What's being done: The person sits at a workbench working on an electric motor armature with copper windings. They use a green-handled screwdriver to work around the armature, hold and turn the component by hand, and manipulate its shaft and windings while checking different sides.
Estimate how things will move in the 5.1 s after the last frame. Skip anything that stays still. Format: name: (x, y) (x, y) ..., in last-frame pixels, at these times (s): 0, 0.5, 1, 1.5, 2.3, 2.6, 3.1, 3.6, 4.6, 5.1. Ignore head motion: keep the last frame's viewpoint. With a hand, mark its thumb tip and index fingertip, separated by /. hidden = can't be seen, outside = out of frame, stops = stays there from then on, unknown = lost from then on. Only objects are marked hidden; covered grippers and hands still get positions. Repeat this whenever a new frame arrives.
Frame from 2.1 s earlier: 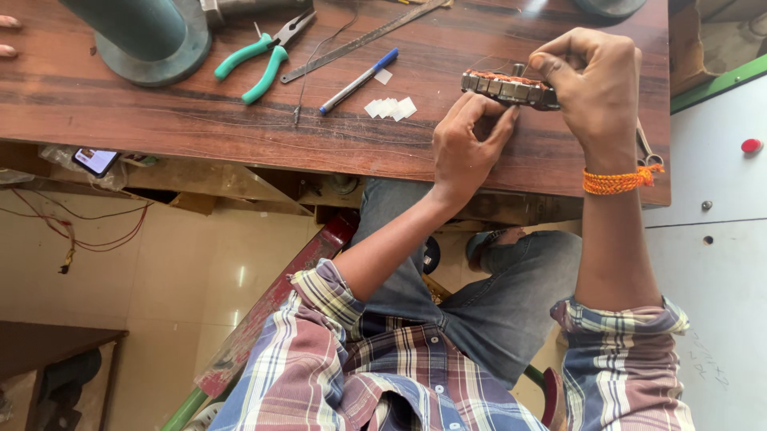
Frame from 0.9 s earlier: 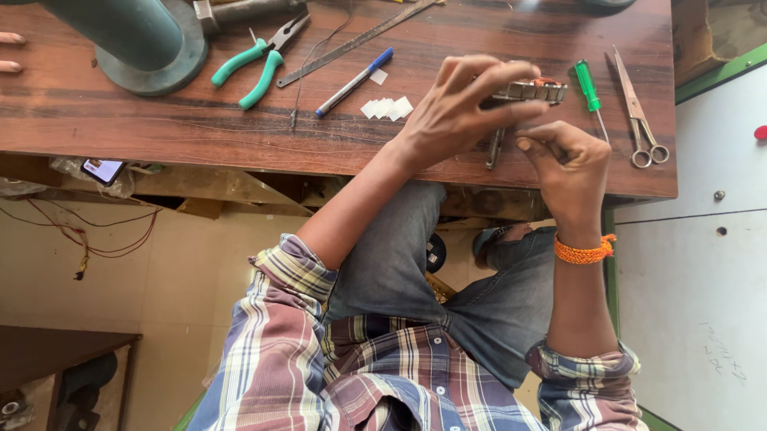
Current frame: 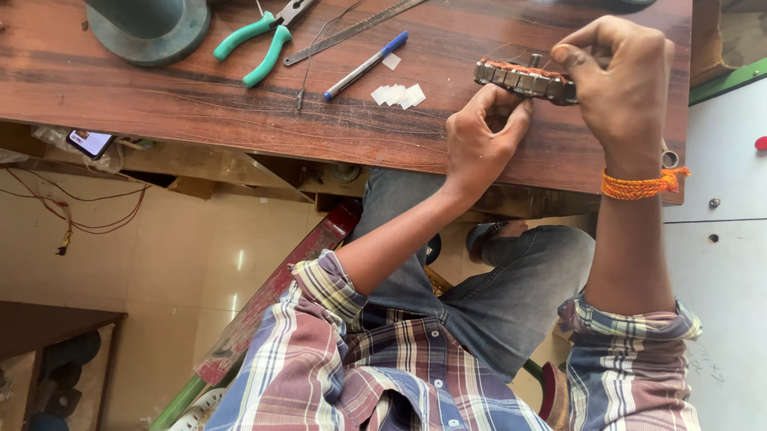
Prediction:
motor armature with copper windings: (527, 81) (542, 94) (542, 88) (524, 83) (517, 83) (519, 84) (537, 92) (542, 91) (522, 93) (520, 92)
left hand: (526, 103)/(521, 104) (528, 110)/(560, 59) (518, 110)/(548, 87) (514, 127)/(525, 120) (521, 102)/(516, 110) (518, 103)/(508, 113) (526, 113)/(549, 54) (521, 108)/(550, 75) (530, 113)/(539, 72) (531, 116)/(546, 79)
right hand: (563, 45)/(565, 45) (578, 97)/(585, 100) (536, 122)/(538, 118) (549, 147)/(553, 149) (546, 54)/(549, 54) (553, 44)/(551, 42) (598, 108)/(602, 107) (539, 134)/(534, 127) (507, 146)/(506, 136) (501, 147)/(500, 139)

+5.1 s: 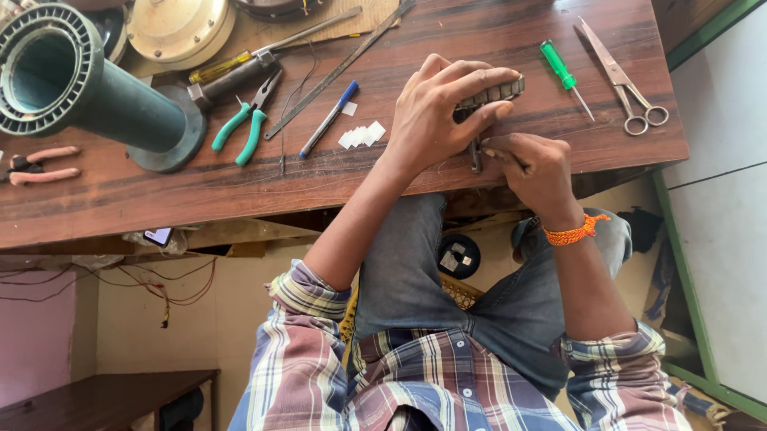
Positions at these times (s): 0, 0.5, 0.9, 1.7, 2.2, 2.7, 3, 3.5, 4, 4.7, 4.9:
motor armature with copper windings: (489, 93) (480, 87) (481, 88) (487, 85) (505, 87) (497, 88) (486, 88) (483, 82) (493, 80) stops
left hand: (507, 112)/(511, 73) (491, 152)/(497, 132) (499, 120)/(500, 120) (495, 97)/(490, 108) (516, 100)/(510, 50) (494, 104)/(505, 47) (480, 99)/(491, 45) (495, 119)/(486, 115) (498, 90)/(502, 90) (494, 99)/(494, 103) (492, 99)/(494, 103)
right hand: (494, 147)/(489, 140) (527, 157)/(514, 149) (514, 81)/(522, 88) (518, 36)/(517, 35) (578, 63)/(587, 64) (513, 146)/(503, 140) (495, 150)/(487, 143) (514, 101)/(517, 97) (526, 31)/(524, 29) (518, 108)/(521, 104) (504, 119)/(501, 115)

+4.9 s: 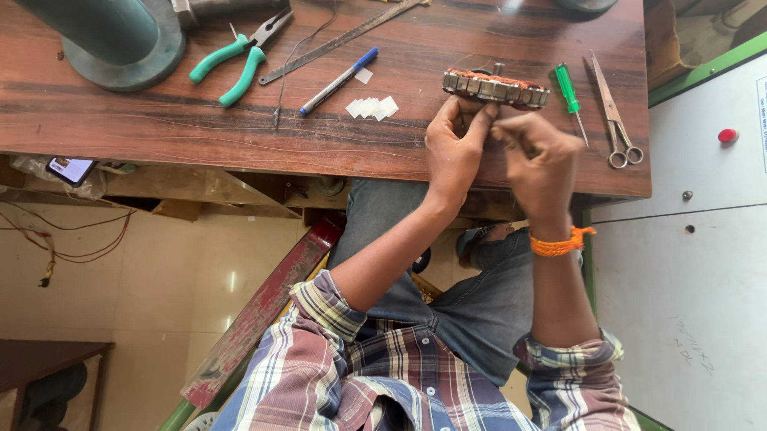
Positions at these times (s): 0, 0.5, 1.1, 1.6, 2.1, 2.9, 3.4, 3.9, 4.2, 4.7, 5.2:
left hand: (491, 106)/(491, 110) (498, 156)/(507, 143) (496, 111)/(491, 111) (500, 108)/(497, 108) (496, 137)/(509, 116) (500, 106)/(502, 109) stops
right hand: (499, 127)/(498, 123) (516, 161)/(514, 154) (524, 60)/(522, 56) (544, 106)/(550, 105) (512, 152)/(508, 146) (527, 58)/(531, 60) (553, 64)/(560, 66) (522, 109)/(529, 111) (533, 111)/(538, 117) (537, 104)/(545, 111) (543, 89)/(551, 95)

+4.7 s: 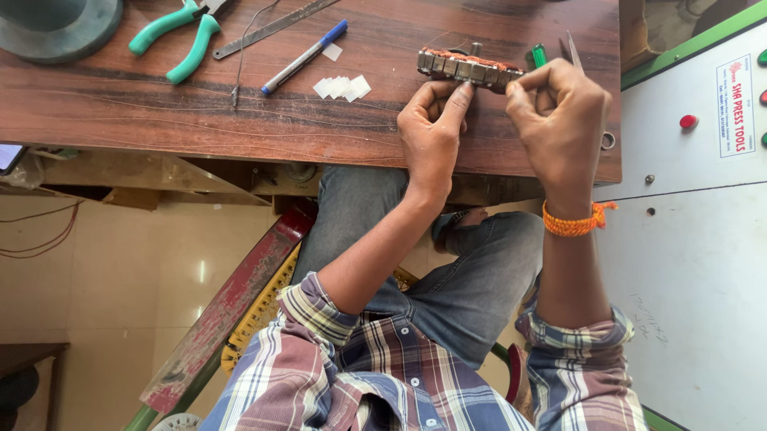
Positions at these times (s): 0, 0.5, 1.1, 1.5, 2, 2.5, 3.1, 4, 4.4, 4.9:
motor armature with copper windings: (471, 69) (473, 69) (490, 79) (491, 82) (489, 80) (481, 78) (472, 71) stops
left hand: (465, 86)/(469, 91) (470, 86)/(474, 91) (499, 96)/(518, 41) (489, 94)/(508, 56) (484, 91)/(498, 61) (465, 105)/(499, 88) (477, 112)/(468, 108) (467, 92)/(464, 87) (470, 108)/(467, 96) (484, 123)/(478, 114)
right hand: (513, 87)/(520, 95) (520, 71)/(527, 78) (537, 68)/(537, 58) (512, 112)/(515, 110) (517, 107)/(520, 105) (473, 132)/(474, 125) (516, 98)/(523, 98) (506, 100)/(511, 106) (483, 130)/(478, 126) (510, 112)/(517, 117)

